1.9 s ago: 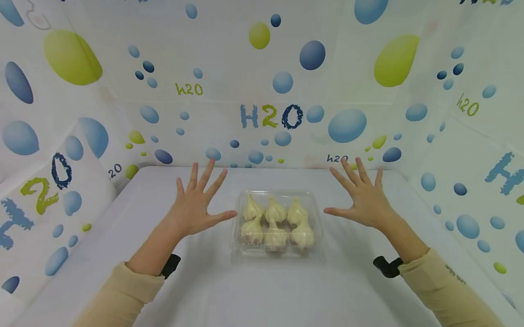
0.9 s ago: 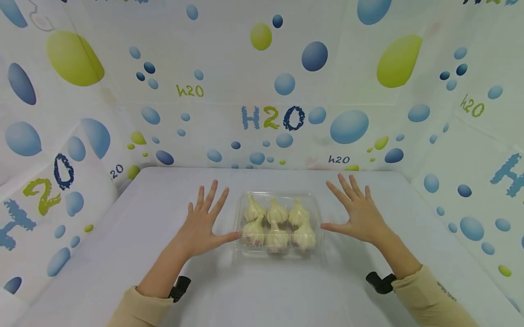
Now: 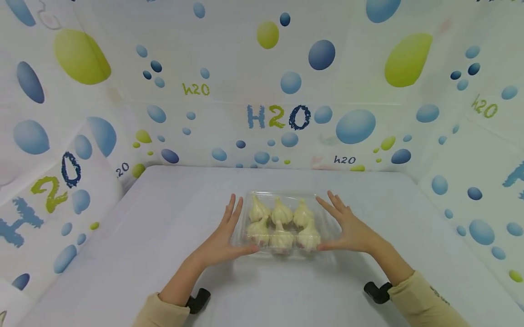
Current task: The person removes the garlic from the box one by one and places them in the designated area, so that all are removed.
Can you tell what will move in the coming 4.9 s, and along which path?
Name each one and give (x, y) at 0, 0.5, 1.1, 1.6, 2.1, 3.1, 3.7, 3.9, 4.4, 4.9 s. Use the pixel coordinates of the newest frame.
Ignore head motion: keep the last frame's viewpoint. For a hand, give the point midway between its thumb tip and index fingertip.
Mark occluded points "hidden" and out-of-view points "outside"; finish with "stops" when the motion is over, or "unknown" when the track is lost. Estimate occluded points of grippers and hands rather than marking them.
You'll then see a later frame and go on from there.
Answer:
clear plastic box's hinged lid: (282, 220) (282, 220) (282, 220) (283, 219) (282, 219) (284, 211) (285, 195) (284, 185) (283, 168) (282, 163)
right hand: (311, 222) (306, 228) (304, 228) (306, 228) (308, 226) (309, 213) (313, 194) (313, 185) (314, 173) (310, 170)

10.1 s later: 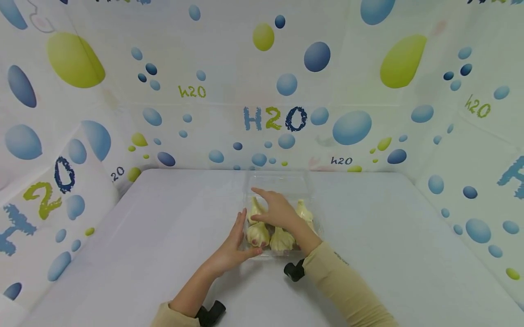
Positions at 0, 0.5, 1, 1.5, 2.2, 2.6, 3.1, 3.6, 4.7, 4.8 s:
white garlic bulb: (255, 213) (255, 213) (255, 212) (256, 210) (258, 204) (259, 198) (268, 195) (284, 194) (314, 199) (316, 199)
right hand: (245, 203) (245, 205) (244, 207) (246, 205) (248, 197) (249, 191) (257, 188) (274, 187) (306, 193) (308, 193)

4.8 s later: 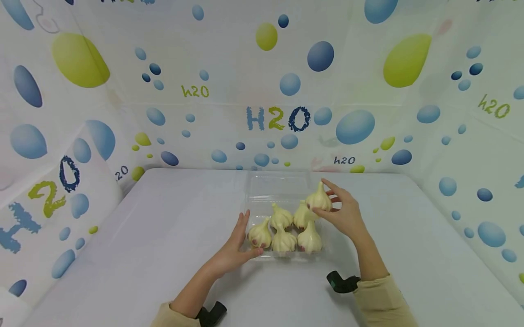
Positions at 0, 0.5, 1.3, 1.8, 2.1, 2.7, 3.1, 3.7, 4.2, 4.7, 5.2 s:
white garlic bulb: (318, 200) (331, 199) (338, 202) (338, 206) (337, 209) (337, 214) stops
right hand: (311, 194) (324, 193) (331, 196) (333, 200) (331, 202) (332, 207) (332, 207) (333, 204) (336, 198) (333, 195) (325, 194)

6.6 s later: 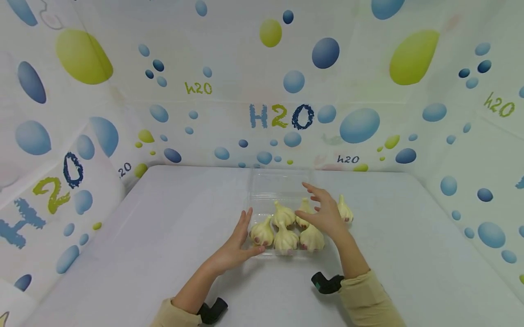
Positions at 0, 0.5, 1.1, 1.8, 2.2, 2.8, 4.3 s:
white garlic bulb: (283, 216) (283, 216) (283, 216) (280, 215) (280, 215) (280, 209) (309, 199)
right hand: (292, 198) (280, 200) (271, 207) (271, 212) (271, 211) (270, 204) (300, 192)

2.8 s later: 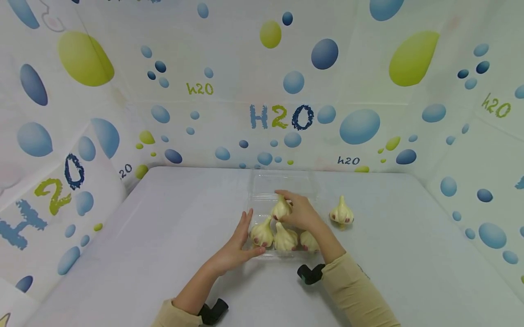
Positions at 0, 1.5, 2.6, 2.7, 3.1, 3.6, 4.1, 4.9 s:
white garlic bulb: (281, 210) (309, 200) (333, 199) (337, 199) (345, 198) (358, 200) (367, 204) (365, 212)
right hand: (270, 205) (301, 193) (326, 193) (328, 192) (336, 191) (348, 191) (359, 196) (359, 205)

